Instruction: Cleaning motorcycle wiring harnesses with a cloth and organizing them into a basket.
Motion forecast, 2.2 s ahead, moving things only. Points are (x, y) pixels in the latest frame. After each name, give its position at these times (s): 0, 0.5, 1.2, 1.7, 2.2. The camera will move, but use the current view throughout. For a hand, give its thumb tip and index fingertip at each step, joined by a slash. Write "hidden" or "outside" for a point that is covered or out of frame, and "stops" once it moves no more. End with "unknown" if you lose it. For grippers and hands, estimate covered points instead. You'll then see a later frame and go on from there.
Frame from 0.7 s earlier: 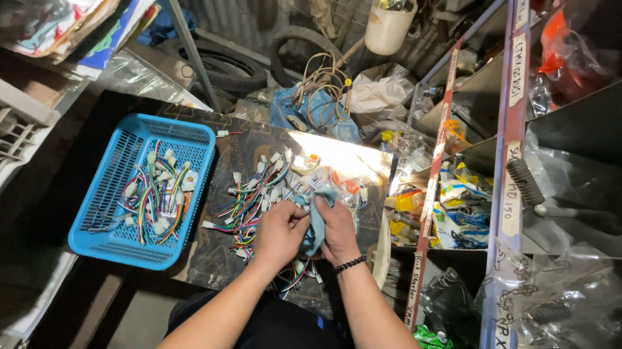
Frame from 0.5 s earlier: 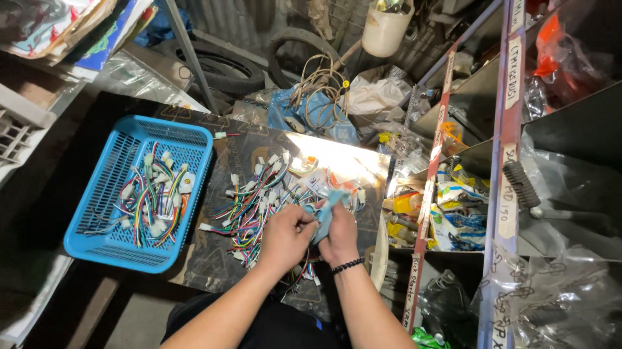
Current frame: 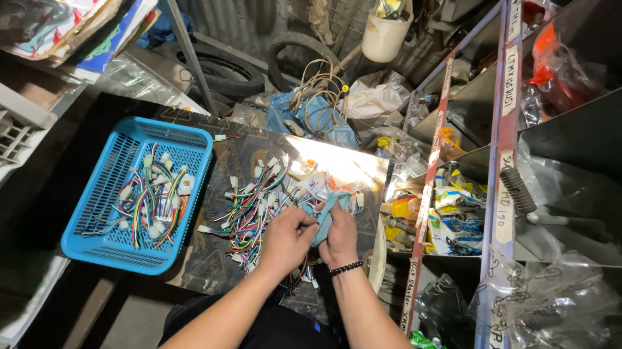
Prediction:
left hand: (314, 229)/(313, 224) (304, 219)/(305, 213) (309, 220)/(309, 215) (306, 220)/(311, 212) (304, 217)/(307, 214)
right hand: (334, 199)/(318, 208) (314, 205)/(316, 202) (319, 202)/(318, 207) (328, 203)/(331, 198) (312, 205)/(315, 204)

